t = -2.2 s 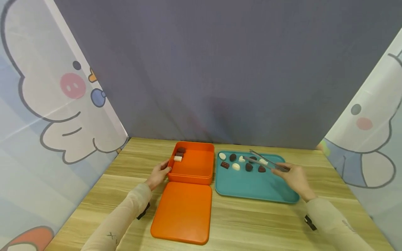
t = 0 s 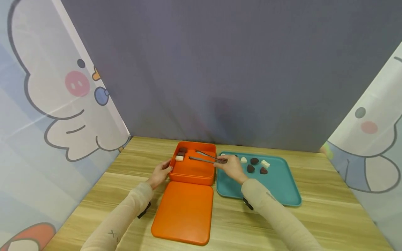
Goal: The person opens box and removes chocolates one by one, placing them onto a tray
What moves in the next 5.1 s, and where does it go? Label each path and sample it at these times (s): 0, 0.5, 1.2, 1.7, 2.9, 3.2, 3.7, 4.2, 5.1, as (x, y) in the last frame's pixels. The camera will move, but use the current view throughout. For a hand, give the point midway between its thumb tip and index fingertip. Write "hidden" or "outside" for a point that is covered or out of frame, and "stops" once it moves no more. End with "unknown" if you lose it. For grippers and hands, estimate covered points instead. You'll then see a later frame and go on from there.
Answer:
metal tongs: (209, 158) (203, 159) (196, 160) (195, 160) (193, 161) (192, 161) (192, 161) (195, 160) (207, 163)
white rectangular chocolate: (179, 158) (179, 158) (179, 158) (179, 158) (179, 158) (178, 159) (178, 159) (181, 159) (189, 161)
right hand: (214, 164) (209, 165) (201, 164) (200, 164) (196, 165) (196, 165) (197, 166) (200, 166) (213, 170)

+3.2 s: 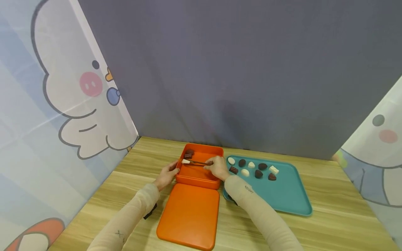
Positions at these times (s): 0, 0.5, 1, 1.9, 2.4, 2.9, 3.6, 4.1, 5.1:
metal tongs: (199, 163) (199, 163) (202, 163) (214, 166) (224, 167) (238, 168) (254, 174) (256, 180) (256, 184)
white rectangular chocolate: (185, 161) (185, 161) (188, 161) (196, 163) (205, 164) (217, 162) (233, 167) (236, 174) (236, 178)
right hand: (203, 168) (204, 168) (207, 169) (220, 173) (232, 176) (247, 176) (265, 182) (267, 188) (265, 193)

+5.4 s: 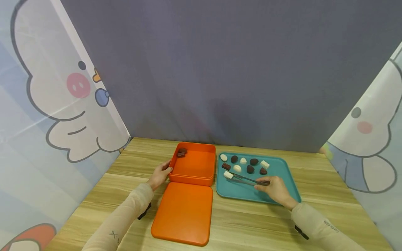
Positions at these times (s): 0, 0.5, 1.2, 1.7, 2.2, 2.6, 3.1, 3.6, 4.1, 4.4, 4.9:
metal tongs: (249, 180) (250, 180) (243, 167) (225, 161) (208, 157) (198, 157) (194, 156) stops
right hand: (257, 188) (259, 188) (252, 175) (232, 168) (215, 162) (203, 162) (198, 162) stops

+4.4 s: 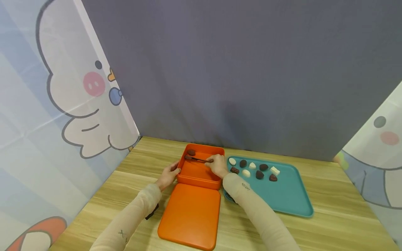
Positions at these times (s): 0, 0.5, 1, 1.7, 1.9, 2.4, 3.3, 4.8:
metal tongs: (200, 160) (201, 160) (206, 160) (211, 161) (214, 163) (222, 164) (235, 167) (260, 176)
brown rectangular chocolate: (188, 158) (189, 158) (193, 158) (196, 159) (199, 160) (204, 161) (215, 161) (237, 169)
right hand: (204, 165) (205, 165) (210, 165) (218, 167) (220, 169) (229, 172) (243, 175) (269, 184)

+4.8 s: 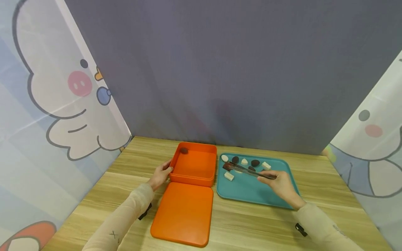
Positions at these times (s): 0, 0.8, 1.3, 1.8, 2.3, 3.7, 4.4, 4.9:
metal tongs: (251, 172) (258, 177) (262, 180) (264, 183) (266, 184) (267, 184) (262, 173) (258, 165)
brown rectangular chocolate: (229, 166) (236, 170) (241, 173) (243, 177) (245, 179) stops
right hand: (260, 179) (268, 185) (273, 188) (276, 192) (277, 194) (278, 192) (273, 181) (267, 173)

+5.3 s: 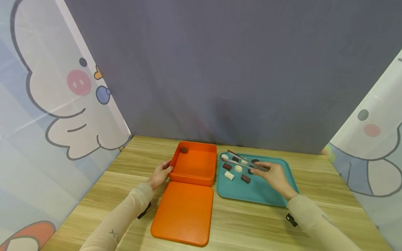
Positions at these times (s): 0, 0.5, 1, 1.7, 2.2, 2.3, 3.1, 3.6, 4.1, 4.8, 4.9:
metal tongs: (246, 162) (235, 160) (225, 158) (215, 156) (208, 155) (206, 154) (197, 154) stops
right hand: (255, 169) (243, 167) (232, 164) (221, 163) (214, 160) (212, 160) (202, 159) (199, 159) stops

